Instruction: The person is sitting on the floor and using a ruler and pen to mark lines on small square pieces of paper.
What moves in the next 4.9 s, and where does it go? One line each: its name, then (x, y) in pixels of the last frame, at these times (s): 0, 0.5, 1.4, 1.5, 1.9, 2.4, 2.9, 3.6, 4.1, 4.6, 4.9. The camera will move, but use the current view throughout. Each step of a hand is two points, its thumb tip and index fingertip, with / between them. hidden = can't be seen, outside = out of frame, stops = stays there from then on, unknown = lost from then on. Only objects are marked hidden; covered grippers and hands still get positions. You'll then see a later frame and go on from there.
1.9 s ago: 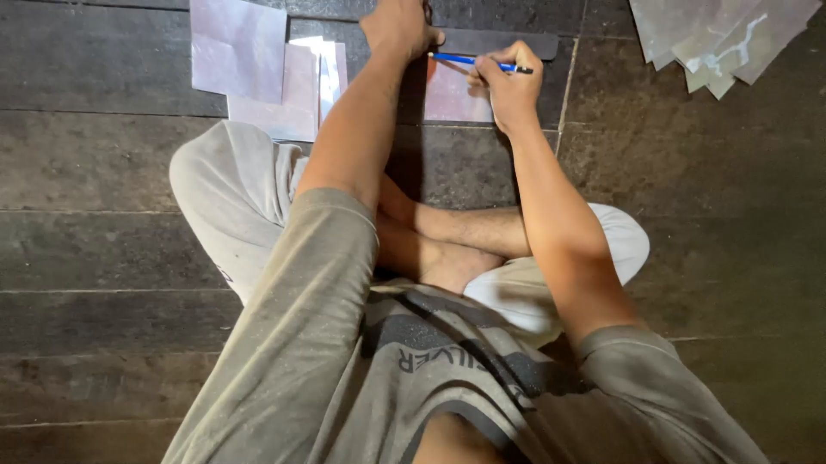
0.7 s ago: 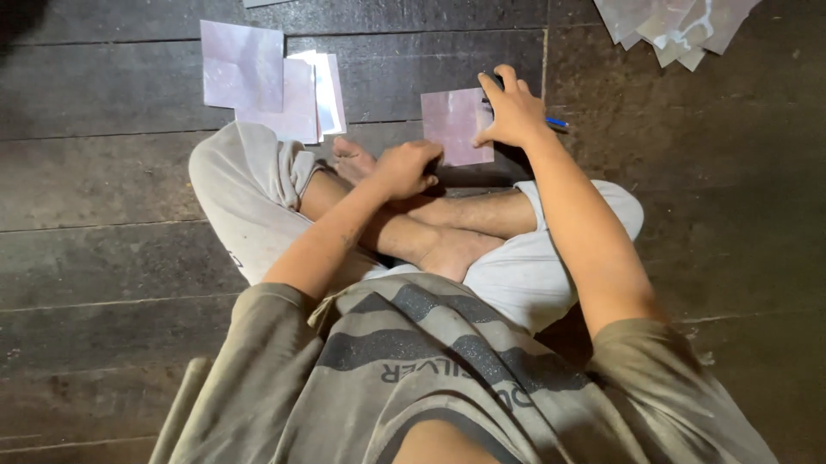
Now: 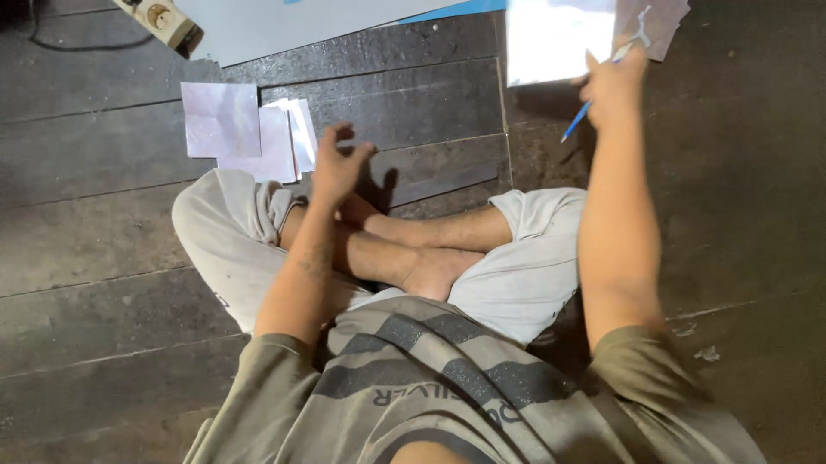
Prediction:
blue pen: (591, 101) (533, 160) (555, 116) (553, 113) (547, 109) (515, 96) (508, 72) (513, 78) (510, 77) (511, 78) (485, 79)
dark gray ruler: (439, 179) (444, 178) (520, 69) (520, 63) (509, 66) (470, 74) (409, 69) (418, 62) (415, 56) (417, 59) (426, 56)
pinkish square sheet: (560, 36) outside stops
pinkish square sheet: (222, 120) (248, 97) (417, 107) (416, 104) (410, 90) (416, 87) stops
left hand: (369, 149)/(349, 126) (275, 113)/(207, 79) (403, 129)/(390, 96) (415, 157)/(389, 95) (417, 132)/(385, 85) (407, 132)/(394, 82) (415, 135)/(375, 70) (383, 69)/(374, 65) (385, 68)/(378, 51) (386, 64)/(378, 56) (384, 64)/(370, 50)
right hand: (590, 54)/(615, 41) (479, 187)/(469, 147) (525, 121)/(542, 113) (524, 118)/(542, 109) (517, 117)/(534, 107) (492, 111)/(509, 96) (441, 77)/(440, 58) (442, 75)/(443, 47) (440, 68)/(444, 42) (440, 69)/(444, 42) (464, 18)/(475, 33)

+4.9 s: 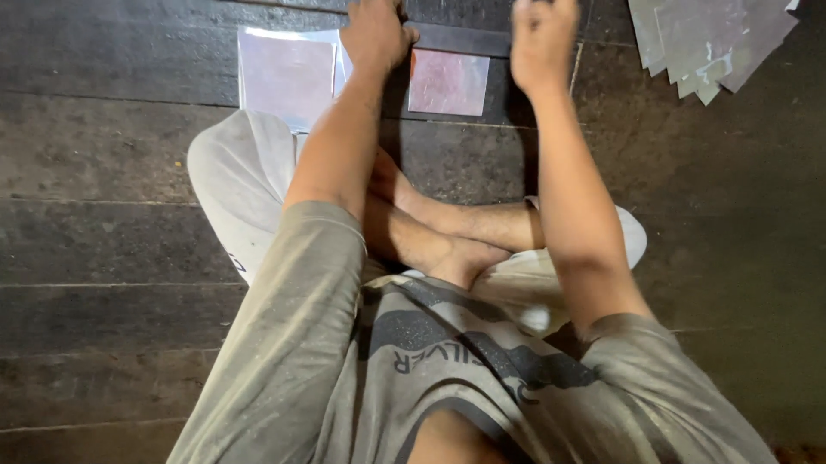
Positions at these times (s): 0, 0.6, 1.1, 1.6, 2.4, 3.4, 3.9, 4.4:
blue pen: (520, 81) (460, 69) (561, 70) (573, 164) (563, 142) (549, 91) (537, 79) (471, 80)
dark gray ruler: (462, 40) (469, 45) (468, 34) (478, 138) (523, 93) (446, 55) (443, 42) (463, 45)
left hand: (411, 35)/(398, 15) (418, 39)/(399, 31) (412, 39)/(401, 33) (437, 139)/(449, 118) (422, 124)/(430, 80) (411, 91)/(400, 36) (412, 58)/(404, 30) (414, 46)/(401, 23)
right hand: (518, 8)/(523, 28) (453, 68)/(465, 69) (559, 62)/(573, 71) (503, 157)/(507, 99) (541, 146)/(561, 124) (476, 72)/(477, 42) (463, 57)/(465, 34) (467, 81)/(479, 80)

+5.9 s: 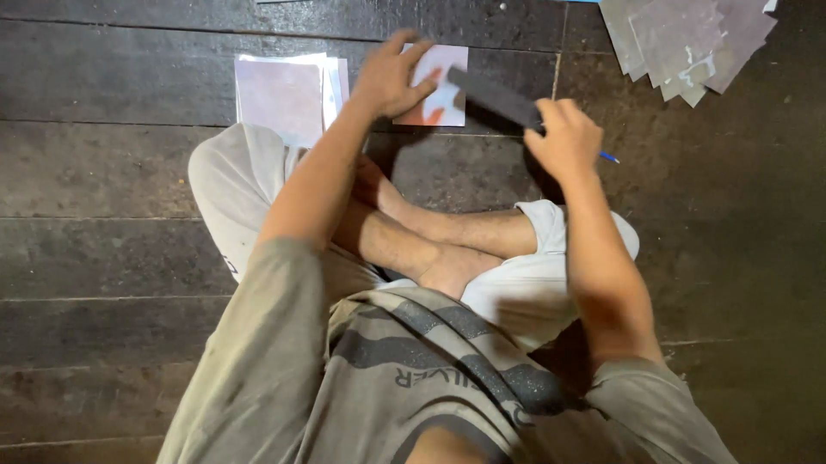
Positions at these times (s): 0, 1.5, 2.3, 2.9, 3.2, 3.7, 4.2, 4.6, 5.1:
blue pen: (601, 155) (559, 100) (539, 95) (542, 90) (539, 77) (534, 89) (459, 108) (455, 83) (493, 76)
dark gray ruler: (501, 99) (450, 67) (447, 75) (443, 60) (442, 52) (443, 54) (459, 56) stops
left hand: (435, 77)/(430, 40) (432, 100)/(398, 35) (435, 94)/(398, 49) (439, 91)/(396, 46) (441, 85)/(400, 37) (408, 45)/(404, 43) (412, 51)/(398, 41) stops
right hand: (536, 129)/(542, 105) (486, 87)/(481, 61) (464, 94)/(461, 60) (465, 76)/(465, 47) (466, 67)/(464, 35) (459, 67)/(465, 35) (485, 68)/(470, 89) (453, 82)/(464, 84) (493, 71)/(502, 78)

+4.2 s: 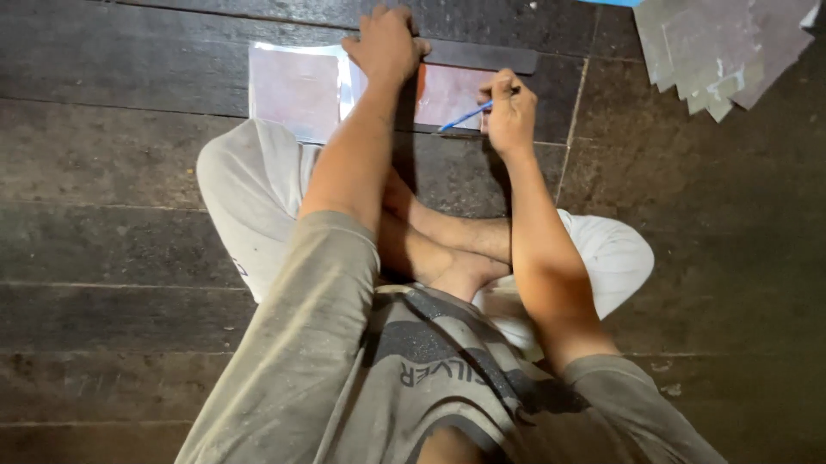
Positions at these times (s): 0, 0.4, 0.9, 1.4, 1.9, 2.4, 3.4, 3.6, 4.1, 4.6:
blue pen: (472, 113) (470, 86) (509, 81) (563, 136) (622, 179) (614, 200) (577, 118) (562, 102) (567, 87) (569, 91)
dark gray ruler: (472, 55) (471, 54) (476, 53) (493, 82) (524, 136) (560, 108) (478, 62) (467, 61) (466, 55) (468, 51)
left hand: (423, 48)/(410, 35) (423, 47)/(411, 38) (422, 45)/(409, 35) (422, 90)/(422, 57) (458, 79)/(449, 41) (425, 125)/(418, 107) (451, 121)/(422, 60) (453, 125)/(423, 60) (457, 124)/(424, 57) (425, 54)/(412, 44)
right hand: (504, 75)/(485, 93) (467, 85)/(480, 88) (510, 76)/(519, 85) (555, 121)/(548, 107) (555, 157)/(560, 130) (556, 157)/(575, 131) (511, 95)/(517, 65) (496, 84)/(498, 55) (495, 80)/(492, 60) (495, 70)/(494, 46)

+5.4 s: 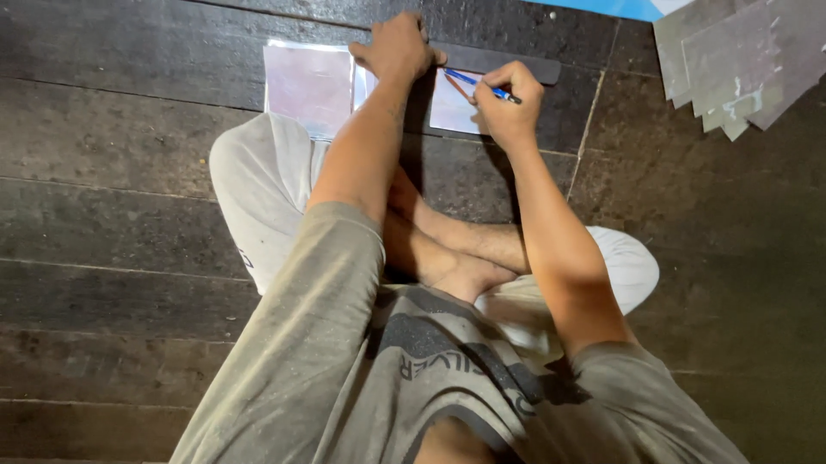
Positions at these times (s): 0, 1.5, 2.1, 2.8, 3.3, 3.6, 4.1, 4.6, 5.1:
blue pen: (483, 86) (583, 181) (509, 182) (628, 174) (583, 190) (589, 203) (575, 153) (563, 141) (574, 138)
dark gray ruler: (494, 63) (507, 165) (503, 175) (503, 175) (499, 161) (508, 163) (569, 125) (551, 114) (518, 122)
pinkish square sheet: (463, 95) (463, 95) (483, 105) (664, 82) (721, 51) stops
pinkish square sheet: (308, 90) (308, 90) (308, 90) (308, 90) (349, 85) (320, 52) (464, 108) (464, 108) (464, 92)
left hand: (442, 60)/(421, 46) (456, 167)/(466, 132) (468, 104)/(431, 85) (436, 82)/(424, 62) (335, 84)/(280, 23) (286, 29)/(281, 31) (439, 76)/(437, 70) (459, 120)/(447, 60) (461, 99)/(455, 44)
right hand: (483, 84)/(492, 87) (611, 138)/(604, 130) (491, 118)/(511, 107) (665, 116)/(676, 108) (512, 180)/(525, 153) (518, 175)/(534, 154) (549, 149)/(573, 138) (537, 144)/(561, 129) (519, 150)/(530, 117)

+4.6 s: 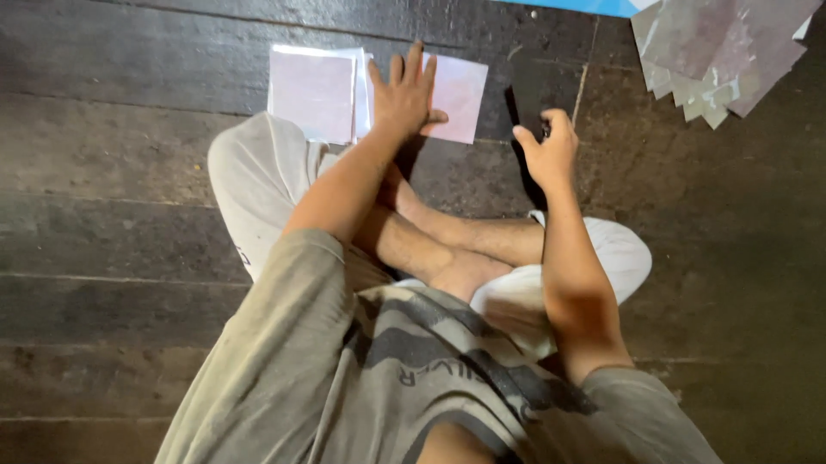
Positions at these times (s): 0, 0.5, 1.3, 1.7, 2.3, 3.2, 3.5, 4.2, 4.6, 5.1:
blue pen: (546, 129) (557, 126) (574, 121) (577, 122) (545, 84) (458, 74) (463, 68) (592, 152) (621, 185) (613, 197)
dark gray ruler: (527, 97) (495, 105) (481, 92) (489, 59) (447, 46) (479, 55) (480, 46) (487, 73) (539, 119) (547, 110)
pinkish square sheet: (447, 99) (446, 83) (448, 86) (448, 86) (448, 86) (448, 86) (448, 86) (448, 86) (447, 89) (458, 122)
left hand: (445, 114)/(430, 55) (445, 92)/(436, 38) (451, 123)/(425, 47) (453, 112)/(418, 45) (440, 101)/(415, 55) (428, 42)/(415, 37) (429, 40)/(410, 38) (433, 85)/(437, 67) (439, 82)/(432, 33) (443, 150)/(449, 101)
right hand: (520, 133)/(543, 117) (503, 139)/(513, 106) (501, 124)/(498, 76) (508, 103)/(511, 58) (468, 65)/(464, 48) (456, 73)/(467, 78) (461, 63)/(470, 69) (533, 116)/(533, 75) (562, 150)/(571, 135) (553, 157)/(573, 137)

